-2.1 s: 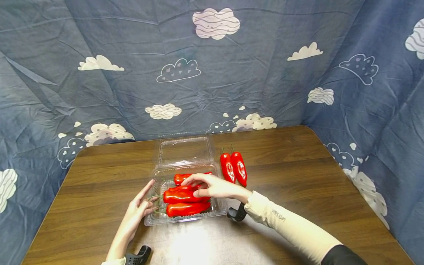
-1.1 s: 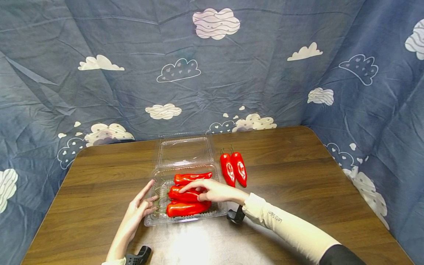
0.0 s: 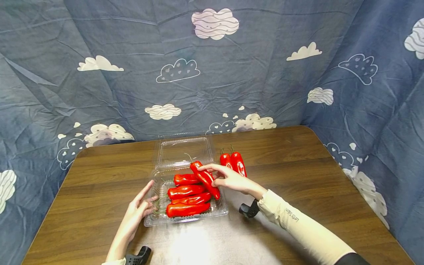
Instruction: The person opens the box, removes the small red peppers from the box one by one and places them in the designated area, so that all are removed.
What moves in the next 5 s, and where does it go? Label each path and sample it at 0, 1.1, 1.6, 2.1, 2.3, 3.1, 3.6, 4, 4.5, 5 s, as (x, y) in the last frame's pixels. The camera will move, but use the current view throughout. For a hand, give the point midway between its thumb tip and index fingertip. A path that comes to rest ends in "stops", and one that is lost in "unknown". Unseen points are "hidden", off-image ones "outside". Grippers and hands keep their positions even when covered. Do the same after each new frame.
red pepper: (206, 180) (222, 172) (229, 170) (237, 167) (239, 167) (248, 164) (250, 166) stops
right hand: (212, 176) (228, 168) (233, 164) (241, 162) (245, 161) (253, 160) (255, 160) stops

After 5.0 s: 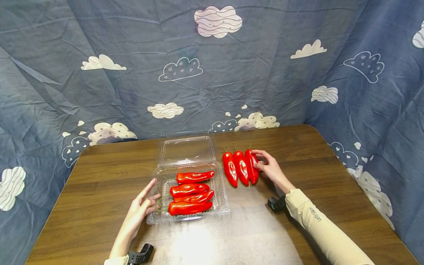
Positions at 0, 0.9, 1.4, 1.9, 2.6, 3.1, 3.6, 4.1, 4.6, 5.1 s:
red pepper: (189, 208) (189, 208) (189, 208) (189, 208) (189, 208) (189, 208) (189, 209) (189, 210) (191, 207) (194, 196)
right hand: (259, 158) (255, 154) (238, 162) (220, 170) (201, 189) (194, 204) (196, 207) (198, 207) (198, 202) (202, 191)

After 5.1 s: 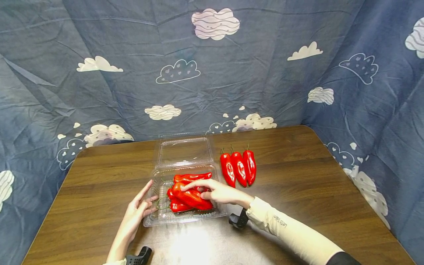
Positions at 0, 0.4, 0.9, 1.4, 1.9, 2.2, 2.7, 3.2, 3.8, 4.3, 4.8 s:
red pepper: (191, 197) (197, 190) (207, 181) (220, 176) (231, 173) (239, 171) (247, 169) (252, 167) (260, 166) stops
right hand: (199, 192) (205, 185) (213, 176) (226, 170) (238, 167) (245, 167) (254, 163) (258, 161) (264, 158) stops

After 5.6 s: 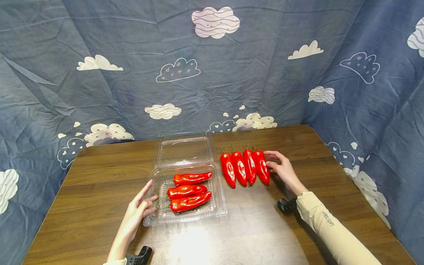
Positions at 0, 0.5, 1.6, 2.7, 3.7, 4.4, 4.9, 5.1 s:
right hand: (271, 158) (264, 157) (229, 167) (200, 194) (196, 203) (195, 204) (198, 199) (200, 194)

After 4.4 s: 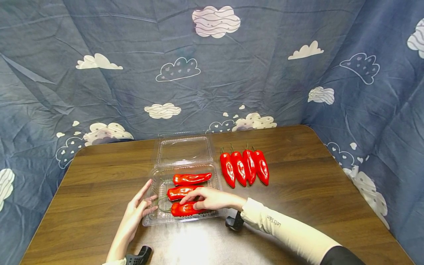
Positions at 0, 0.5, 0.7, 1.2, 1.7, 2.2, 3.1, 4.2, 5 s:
red pepper: (191, 209) (193, 203) (196, 197) (203, 186) (209, 181) (217, 176) (238, 170) (261, 164) (272, 162)
right hand: (195, 204) (198, 199) (200, 194) (206, 183) (211, 176) (219, 171) (240, 164) (264, 156) (276, 154)

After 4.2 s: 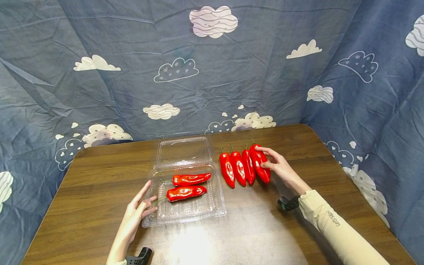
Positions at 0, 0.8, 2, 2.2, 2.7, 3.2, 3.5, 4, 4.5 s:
red pepper: (260, 163) (271, 161) stops
right hand: (263, 156) (275, 154) (275, 156) (277, 154) (276, 152) (260, 158) (249, 162) (236, 164) (223, 166)

